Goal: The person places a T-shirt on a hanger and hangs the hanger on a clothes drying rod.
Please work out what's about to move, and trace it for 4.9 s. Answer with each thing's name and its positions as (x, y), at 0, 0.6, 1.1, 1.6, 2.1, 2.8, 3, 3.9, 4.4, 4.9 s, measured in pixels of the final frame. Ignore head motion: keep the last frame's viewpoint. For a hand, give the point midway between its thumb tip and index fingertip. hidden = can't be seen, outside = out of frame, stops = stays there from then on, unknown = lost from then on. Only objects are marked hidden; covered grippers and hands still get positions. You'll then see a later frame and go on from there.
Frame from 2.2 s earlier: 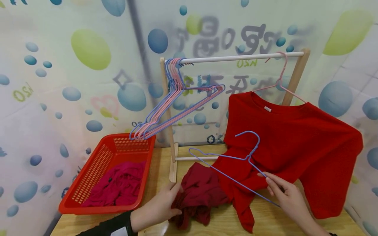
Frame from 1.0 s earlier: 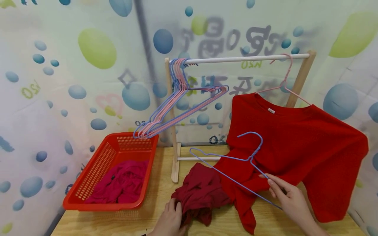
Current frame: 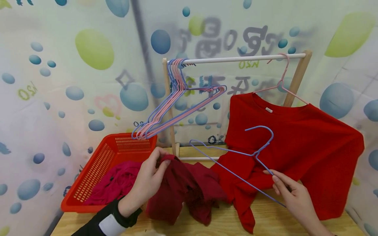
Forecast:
maroon printed T-shirt: (186, 187) (184, 186) (182, 184) (181, 187) (181, 188) (180, 190) (180, 193) (184, 196) stops
blue wire hanger: (255, 157) (260, 160) (264, 165) (262, 169) (262, 169) (258, 170) (253, 173) (244, 174) (241, 174) (234, 176)
left hand: (176, 160) (173, 159) (170, 156) (171, 157) (171, 160) (176, 164) (179, 167) (186, 174) (189, 177) (192, 179)
right hand: (274, 174) (278, 178) (283, 182) (283, 186) (284, 186) (278, 186) (276, 186) (268, 186) (265, 186) (259, 187)

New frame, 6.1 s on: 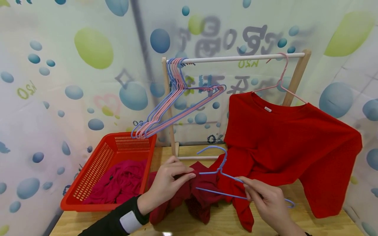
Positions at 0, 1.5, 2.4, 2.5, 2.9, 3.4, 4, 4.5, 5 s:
maroon printed T-shirt: (187, 194) (192, 193) (184, 182) (184, 182) (188, 182) (199, 181) (208, 185) (215, 184) (216, 188)
blue wire hanger: (219, 172) (212, 172) (188, 146) (188, 146) (179, 144) (174, 141) (172, 142) (178, 154) (186, 158)
left hand: (200, 175) (209, 174) (186, 152) (186, 153) (178, 150) (170, 149) (171, 153) (177, 163) (184, 165)
right hand: (246, 183) (237, 183) (218, 189) (218, 188) (227, 179) (246, 162) unknown

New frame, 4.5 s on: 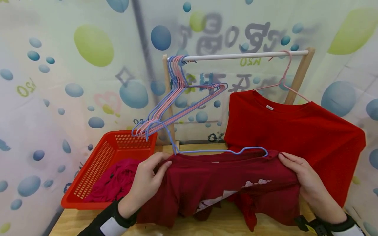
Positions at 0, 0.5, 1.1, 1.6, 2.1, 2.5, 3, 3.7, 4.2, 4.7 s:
maroon printed T-shirt: (216, 184) (217, 187) (212, 194) (210, 194) (209, 194) (208, 193) (208, 193) (208, 195) (211, 198) (211, 199)
blue wire hanger: (178, 153) (187, 157) (194, 163) (195, 160) (195, 159) (197, 159) (199, 159) (201, 160) (205, 162) (209, 164)
left hand: (177, 162) (185, 164) (192, 167) (194, 165) (194, 164) (196, 162) (197, 163) (200, 164) (203, 166) (206, 168)
right hand: (282, 154) (278, 162) (266, 171) (255, 171) (249, 172) (244, 170) (235, 168) (226, 167) (223, 168) (224, 171)

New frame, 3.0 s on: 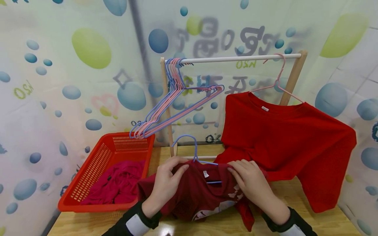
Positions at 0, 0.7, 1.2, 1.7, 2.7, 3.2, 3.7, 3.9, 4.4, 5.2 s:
blue wire hanger: (196, 160) (199, 160) (202, 162) (206, 164) (223, 164) (226, 163) (229, 164) (231, 165) (232, 161) (218, 163)
left hand: (195, 163) (197, 164) (200, 167) (203, 169) (163, 172) (160, 176) (156, 169) (153, 167) (158, 162) (185, 174)
right hand: (232, 169) (223, 168) (220, 169) (221, 171) (237, 172) (241, 171) (243, 171) (244, 172) (245, 169) (232, 170)

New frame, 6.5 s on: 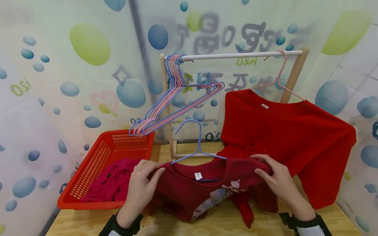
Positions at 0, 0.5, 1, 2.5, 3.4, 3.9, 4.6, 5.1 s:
blue wire hanger: (198, 153) (196, 152) (196, 150) (220, 150) (238, 145) (235, 145) (218, 151) (208, 150)
left hand: (170, 168) (168, 168) (168, 168) (173, 170) (155, 168) (158, 174) (182, 166) (175, 168)
right hand: (257, 163) (277, 166) (282, 175) (258, 162) (272, 159) (270, 159) (256, 161) (259, 163)

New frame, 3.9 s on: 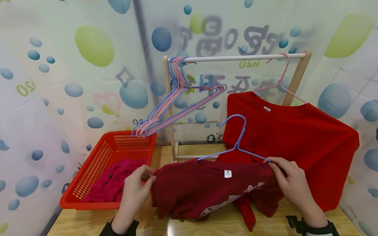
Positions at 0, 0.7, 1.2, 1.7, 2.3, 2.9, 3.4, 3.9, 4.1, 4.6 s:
maroon printed T-shirt: (215, 188) (215, 193) (214, 192) (214, 188) (215, 189) (215, 191) (225, 179) (235, 168) (242, 163) (248, 151)
blue wire hanger: (237, 147) (220, 152) (210, 152) (202, 146) (209, 149) (219, 151) (235, 140) (253, 124) (262, 115) (270, 100)
left hand: (160, 175) (184, 168) (177, 169) (171, 167) (176, 168) (180, 164) (181, 165) (178, 168) stops
right hand: (272, 162) (258, 164) (262, 165) (276, 169) (267, 168) (266, 170) (281, 170) (293, 161) (297, 155) (304, 138)

